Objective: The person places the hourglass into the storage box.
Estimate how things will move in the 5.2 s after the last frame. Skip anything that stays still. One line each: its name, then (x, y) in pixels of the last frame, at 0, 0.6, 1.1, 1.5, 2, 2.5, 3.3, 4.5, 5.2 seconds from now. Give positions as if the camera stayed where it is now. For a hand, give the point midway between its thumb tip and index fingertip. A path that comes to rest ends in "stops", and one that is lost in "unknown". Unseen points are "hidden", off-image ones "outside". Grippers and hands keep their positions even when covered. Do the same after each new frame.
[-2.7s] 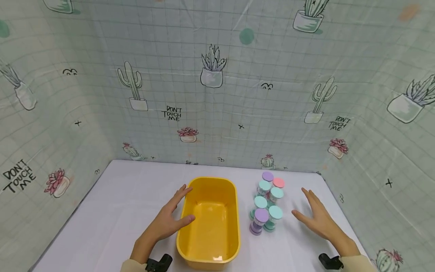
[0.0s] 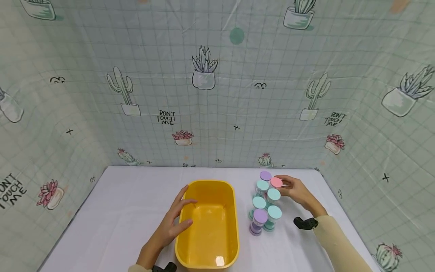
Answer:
pink hourglass: (275, 187) (276, 187) (282, 183) (281, 171) (257, 170) (226, 176) (205, 201) (201, 206) (201, 206)
right hand: (275, 182) (277, 181) (284, 174) (284, 164) (260, 161) (228, 170) (207, 194) (201, 198) (218, 175)

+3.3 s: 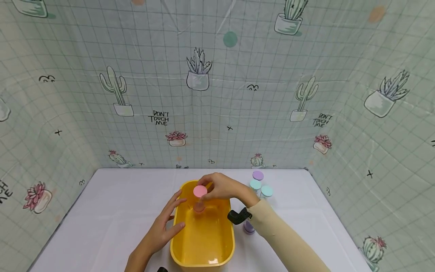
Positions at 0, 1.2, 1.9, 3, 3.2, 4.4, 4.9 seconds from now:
right hand: (201, 193) (195, 198) (212, 174) (268, 173) (268, 173) (257, 175) (258, 175)

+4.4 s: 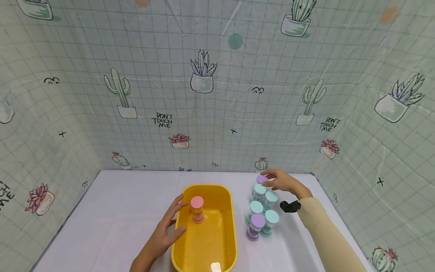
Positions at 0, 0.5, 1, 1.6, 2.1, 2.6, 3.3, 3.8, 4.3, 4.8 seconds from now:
purple hourglass: (261, 182) (262, 182) (263, 182) (267, 176) (258, 168) (237, 178) (219, 193) (216, 200) (214, 207) (212, 209)
right hand: (261, 179) (262, 179) (262, 178) (268, 169) (259, 160) (237, 171) (218, 186) (215, 193) (212, 201) (211, 204)

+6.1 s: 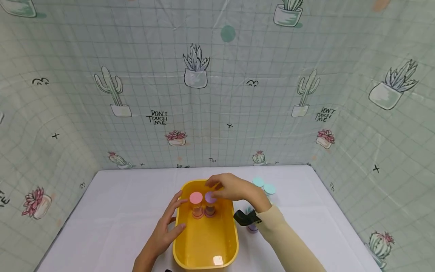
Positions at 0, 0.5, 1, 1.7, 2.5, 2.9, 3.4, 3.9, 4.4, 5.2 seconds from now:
mint green hourglass: (268, 193) (268, 193) (268, 193) (267, 196) (269, 195) (273, 186) (264, 176) (245, 177) (226, 182) (205, 195)
right hand: (210, 191) (248, 183) (272, 183) (268, 185) (269, 188) (274, 177) (265, 168) (245, 170) (225, 174) (204, 190)

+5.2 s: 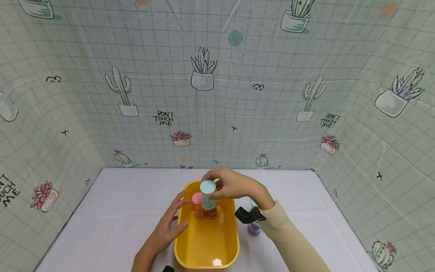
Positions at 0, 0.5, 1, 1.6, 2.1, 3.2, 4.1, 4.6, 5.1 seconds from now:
mint green hourglass: (208, 196) (202, 208) (199, 216) (198, 222) stops
right hand: (207, 191) (199, 204) (201, 212) (199, 217) (201, 214) (265, 196) (271, 207) (270, 207) (268, 208)

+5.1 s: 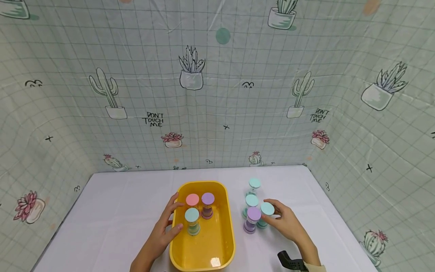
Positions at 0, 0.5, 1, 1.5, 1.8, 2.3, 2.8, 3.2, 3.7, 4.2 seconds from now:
mint green hourglass: (265, 215) (265, 215) (270, 213) (277, 206) (274, 200) (249, 198) (226, 202) (216, 207) (211, 211) (208, 215)
right hand: (262, 205) (264, 206) (269, 204) (274, 198) (270, 193) (242, 193) (221, 196) (213, 203) (210, 209) (209, 214)

